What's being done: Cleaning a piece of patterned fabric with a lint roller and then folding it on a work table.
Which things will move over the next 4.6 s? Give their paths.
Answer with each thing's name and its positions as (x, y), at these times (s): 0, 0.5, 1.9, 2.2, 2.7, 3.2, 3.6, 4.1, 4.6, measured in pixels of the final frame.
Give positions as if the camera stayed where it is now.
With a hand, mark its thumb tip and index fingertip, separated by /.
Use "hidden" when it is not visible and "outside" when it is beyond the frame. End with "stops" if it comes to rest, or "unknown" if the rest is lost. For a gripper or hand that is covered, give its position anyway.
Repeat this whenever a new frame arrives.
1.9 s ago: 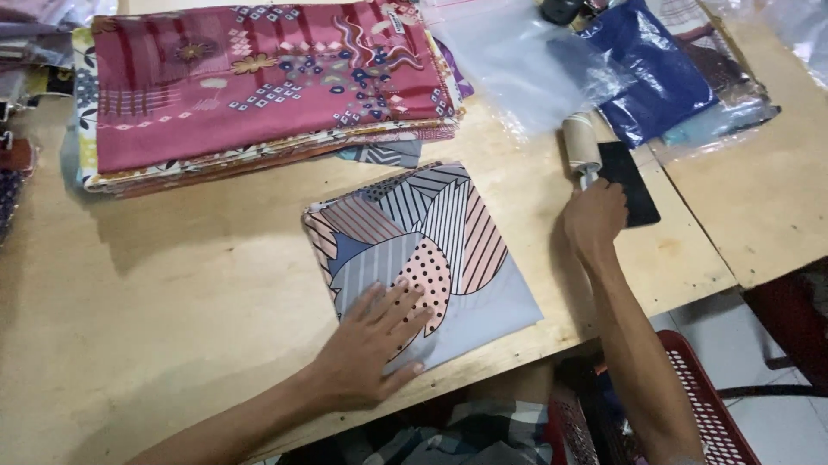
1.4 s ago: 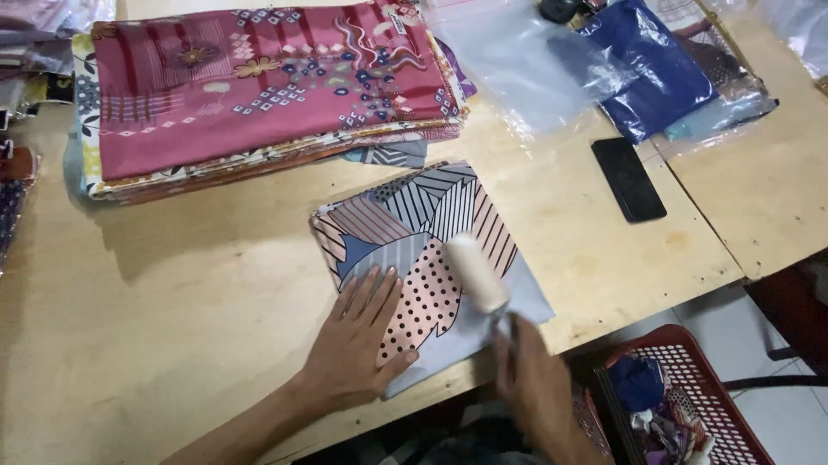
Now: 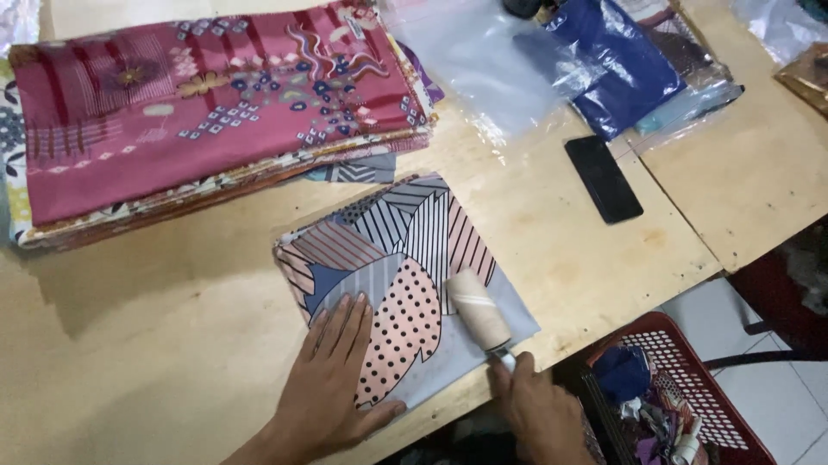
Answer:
lint roller: (488, 325) (516, 308) (414, 305) (436, 273) (461, 235) (481, 208) (412, 263) (403, 269) (405, 263)
left hand: (410, 400)/(370, 305) (410, 400)/(370, 308) (398, 371)/(345, 292) (402, 368)/(344, 285) (400, 368)/(346, 284) (398, 370)/(348, 291) (362, 330)/(325, 263) (365, 332)/(319, 259) (365, 330)/(320, 256)
right hand: (493, 369)/(517, 382) (515, 354)/(541, 369) (436, 337)/(459, 339) (459, 306)/(480, 311) (478, 268)/(505, 272) (487, 240)/(515, 250) (440, 291)/(459, 290) (431, 291)/(444, 287) (429, 287)/(447, 285)

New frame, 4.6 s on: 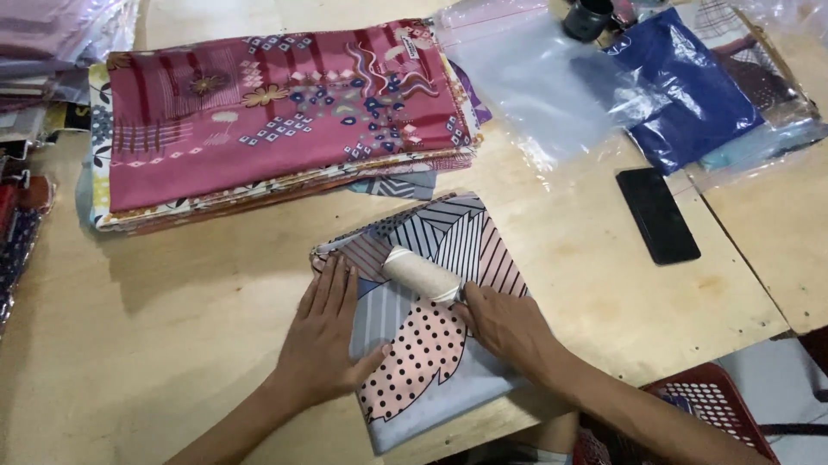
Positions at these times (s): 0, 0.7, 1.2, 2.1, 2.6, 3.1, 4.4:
lint roller: (435, 283) (473, 224) (481, 216) (421, 266) (471, 222) (494, 208) (468, 220)
left hand: (389, 345)/(353, 268) (386, 346)/(349, 272) (383, 352)/(350, 277) (378, 331)/(334, 260) (377, 332)/(336, 260) (379, 339)/(338, 267) (378, 338)/(339, 268)
right hand: (456, 309)/(476, 309) (486, 251)/(510, 255) (490, 243)/(508, 254) (438, 294)/(452, 303) (478, 249)/(502, 263) (501, 234)/(517, 252) (485, 248)/(503, 260)

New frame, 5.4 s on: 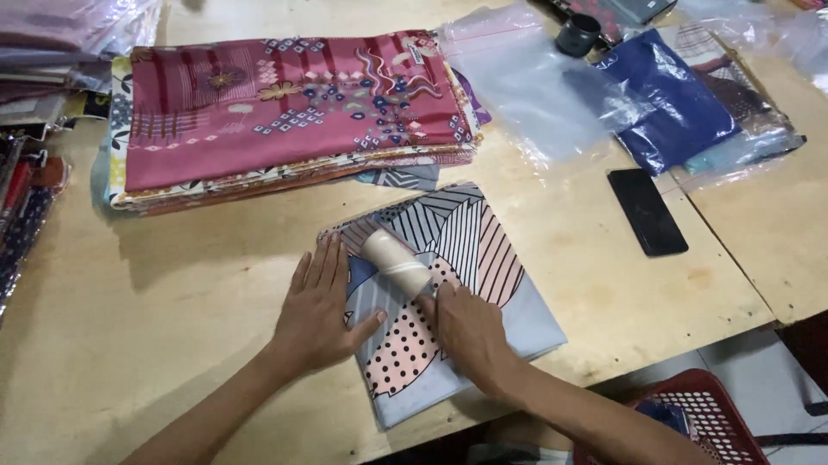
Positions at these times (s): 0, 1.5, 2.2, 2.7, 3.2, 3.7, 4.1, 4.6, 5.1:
lint roller: (405, 273) (379, 287) (475, 214) (455, 237) (405, 312) (497, 251) (507, 246) (435, 369) (477, 338)
left hand: (385, 317)/(347, 250) (378, 321)/(337, 249) (382, 317)/(338, 251) (382, 319)/(341, 247) (397, 345)/(357, 258) (398, 350)/(369, 266) (398, 352)/(368, 268) (420, 398)/(391, 290) (421, 403)/(392, 291)
right hand: (423, 300)/(446, 314) (392, 315)/(416, 333) (483, 234)/(502, 254) (468, 264)/(478, 287) (416, 344)/(442, 352) (502, 277)/(519, 301) (513, 271)/(530, 298) (450, 406)/(474, 415) (490, 369)/(511, 388)

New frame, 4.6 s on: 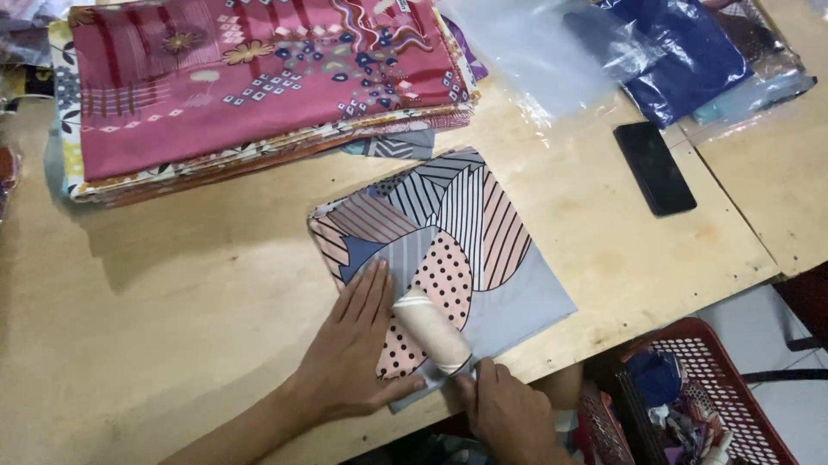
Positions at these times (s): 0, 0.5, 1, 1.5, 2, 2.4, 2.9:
lint roller: (441, 344) (482, 310) (577, 258) (445, 373) (496, 331) (585, 281) (599, 245)
left hand: (430, 378)/(393, 273) (431, 382)/(394, 273) (429, 381)/(395, 279) (427, 383)/(394, 279) (431, 376)/(393, 269) (431, 378)/(398, 270) (410, 370)/(404, 308)
right hand: (459, 380)/(483, 386) (498, 341)/(519, 357) (581, 281)/(592, 318) (461, 409)/(484, 412) (508, 364)/(528, 380) (593, 311)/(601, 342) (615, 271)/(639, 284)

